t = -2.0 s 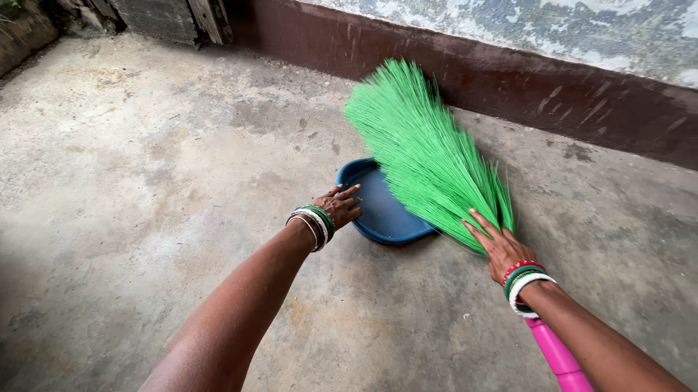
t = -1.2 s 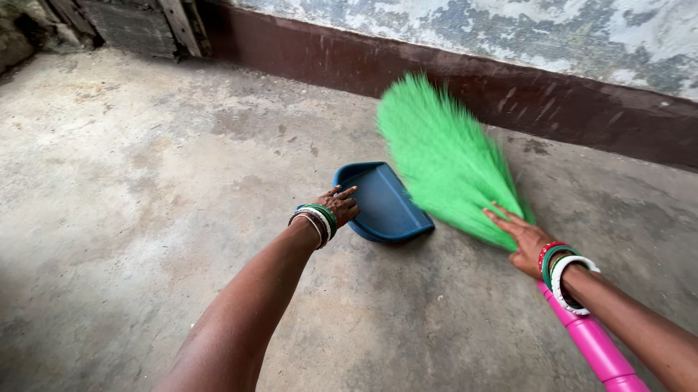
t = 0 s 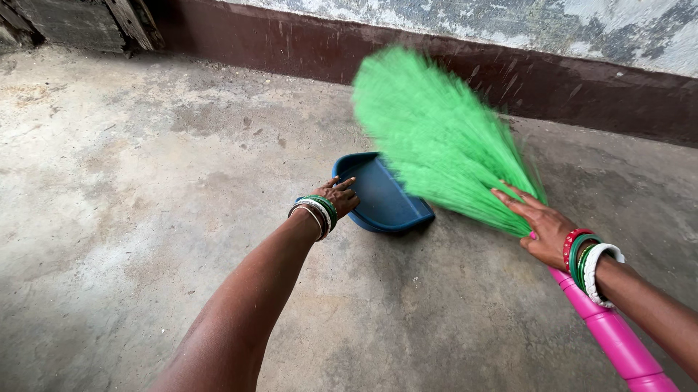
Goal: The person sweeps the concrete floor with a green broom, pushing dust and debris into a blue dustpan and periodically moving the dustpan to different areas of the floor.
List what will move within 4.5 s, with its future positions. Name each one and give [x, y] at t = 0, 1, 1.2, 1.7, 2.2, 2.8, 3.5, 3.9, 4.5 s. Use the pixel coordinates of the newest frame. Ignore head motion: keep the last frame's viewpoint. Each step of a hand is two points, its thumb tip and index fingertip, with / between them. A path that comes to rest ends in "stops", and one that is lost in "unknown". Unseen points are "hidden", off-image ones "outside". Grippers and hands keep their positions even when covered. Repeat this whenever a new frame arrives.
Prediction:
green broom with pink handle: [471, 169] [462, 190] [450, 189] [483, 193] [486, 179] [487, 206] [502, 210] [518, 212] [562, 193]
blue plastic dustpan: [381, 195] [383, 197] [376, 198] [395, 196] [398, 199] [389, 200] [406, 205] [423, 198] [447, 208]
left hand: [338, 215]/[359, 200] [349, 216]/[366, 204] [352, 214]/[367, 203] [355, 217]/[375, 203] [358, 217]/[377, 203] [361, 214]/[382, 201] [365, 233]/[398, 212] [353, 234]/[394, 194] [370, 217]/[414, 198]
right hand: [530, 240]/[491, 187] [504, 257]/[473, 208] [494, 262]/[470, 211] [524, 265]/[499, 212] [535, 259]/[512, 197] [539, 280]/[518, 219] [557, 282]/[538, 223] [555, 280]/[536, 226] [606, 274]/[593, 219]

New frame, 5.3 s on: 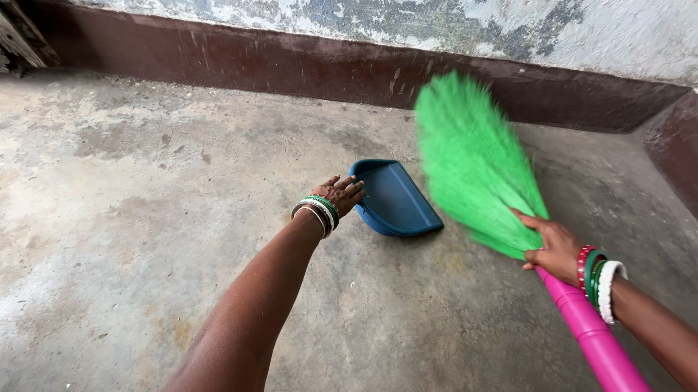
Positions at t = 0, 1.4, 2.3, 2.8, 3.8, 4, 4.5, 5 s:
green broom with pink handle: [496, 191] [484, 176] [502, 198] [472, 167] [474, 216] [474, 216] [477, 214] [475, 209]
blue plastic dustpan: [394, 199] [396, 195] [411, 186] [398, 192] stops
left hand: [335, 212]/[362, 192] [350, 208]/[371, 187] [359, 202]/[389, 178] [359, 198]/[381, 182] [329, 215]/[373, 186] [329, 216]/[371, 188] [352, 209]/[376, 193] [339, 218]/[375, 192]
right hand: [524, 254]/[509, 205] [509, 245]/[501, 199] [533, 267]/[516, 216] [514, 252]/[502, 194] [507, 309]/[487, 264] [506, 313]/[492, 263] [511, 320]/[492, 263] [523, 294]/[504, 240]

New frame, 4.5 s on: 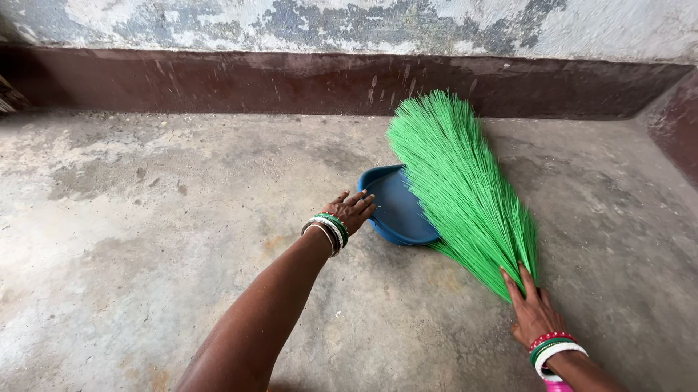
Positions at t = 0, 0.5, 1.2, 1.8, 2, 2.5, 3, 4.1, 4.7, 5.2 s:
green broom with pink handle: [482, 218] [479, 213] [508, 230] [583, 216] [552, 245] [599, 218] [557, 252] [622, 223] [588, 219] [583, 248]
blue plastic dustpan: [398, 206] [400, 204] [408, 198] [420, 197] [423, 197] [434, 198] [429, 196] [442, 198] [452, 198] [457, 196]
left hand: [353, 222]/[376, 204] [341, 234]/[375, 203] [355, 215]/[386, 193] [361, 213]/[394, 191] [369, 213]/[399, 191] [379, 213]/[409, 190] [375, 215]/[410, 191] [385, 204]/[417, 190] [403, 202]/[428, 191] [402, 203]/[428, 190]
right hand: [527, 326]/[502, 268] [538, 299]/[513, 243] [544, 309]/[534, 249] [612, 306]/[614, 242] [592, 327]/[586, 272] [635, 313]/[640, 251] [615, 340]/[623, 288] [654, 319]/[665, 259] [649, 325]/[659, 266] [617, 330]/[618, 284]

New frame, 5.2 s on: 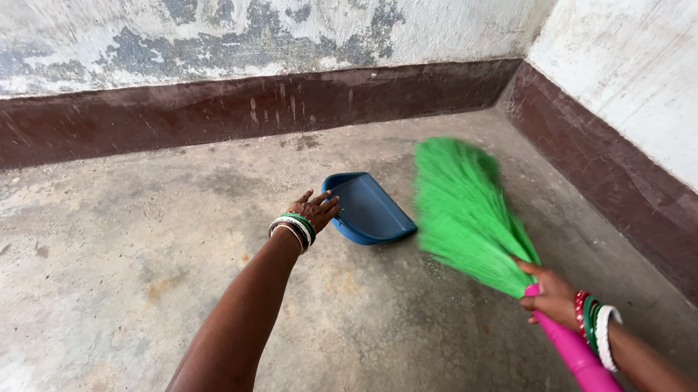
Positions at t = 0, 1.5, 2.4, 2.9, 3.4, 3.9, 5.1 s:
green broom with pink handle: [480, 234] [497, 206] [474, 193] [528, 162] [508, 167] [523, 202] [552, 163]
blue plastic dustpan: [366, 208] [376, 200] [381, 186] [402, 187] [407, 185] [407, 182] [414, 163]
left hand: [317, 225]/[340, 206] [324, 199]/[345, 190] [332, 194]/[357, 180] [346, 192]/[375, 180] [358, 193]/[382, 180] [356, 188]/[379, 176] [370, 172]/[387, 161]
right hand: [518, 302]/[512, 260] [545, 262]/[521, 213] [533, 244]/[501, 203] [575, 235]/[553, 185] [575, 238]/[553, 188] [584, 267]/[556, 224] [573, 234]/[575, 190]

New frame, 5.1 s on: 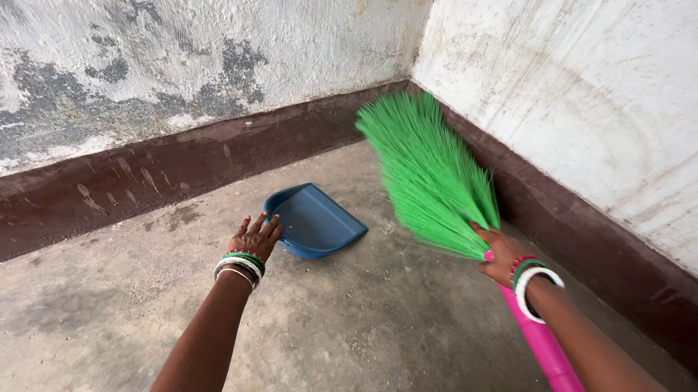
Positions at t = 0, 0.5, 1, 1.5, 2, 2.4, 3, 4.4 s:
green broom with pink handle: [447, 196] [425, 221] [410, 225] [427, 199] [388, 236] [394, 217] [393, 202] [354, 230]
blue plastic dustpan: [313, 221] [310, 224] [306, 226] [303, 235] [268, 232] [273, 232] [273, 237] [246, 257]
left hand: [264, 244]/[282, 225] [263, 248]/[282, 226] [257, 250]/[276, 230] [248, 257]/[268, 238] [224, 257]/[238, 237] [229, 265]/[241, 241] [234, 266]/[244, 244] [208, 318]/[226, 254]
right hand: [485, 268]/[475, 220] [492, 283]/[466, 234] [463, 289]/[437, 243] [479, 272]/[460, 222] [463, 292]/[429, 246] [451, 280]/[429, 231] [468, 275]/[439, 227] [451, 281]/[405, 244]

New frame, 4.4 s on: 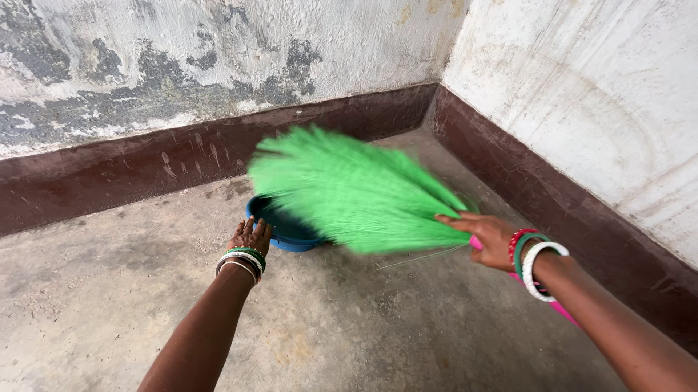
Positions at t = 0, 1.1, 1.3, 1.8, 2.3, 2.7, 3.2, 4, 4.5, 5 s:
green broom with pink handle: [387, 205] [388, 222] [377, 221] [434, 222] [405, 207] [441, 240] [447, 215] [443, 225] [424, 239] [474, 215]
blue plastic dustpan: [286, 226] [284, 223] [269, 230] [305, 232] [316, 234] [332, 234] [341, 231] [341, 234] [333, 236] [368, 237]
left hand: [252, 276]/[269, 223] [251, 264]/[263, 228] [242, 271]/[258, 233] [251, 267]/[273, 237] [270, 257]/[290, 232] [286, 262]/[307, 232] [297, 261]/[321, 226] [303, 264]/[327, 227] [300, 271]/[323, 230] [312, 270]/[343, 236]
right hand: [473, 254]/[433, 220] [468, 252]/[420, 228] [469, 258]/[428, 235] [500, 260]/[460, 222] [490, 267]/[458, 222] [513, 288]/[474, 247] [520, 274]/[487, 225] [522, 277]/[482, 231] [509, 294]/[468, 247] [540, 272]/[508, 228]

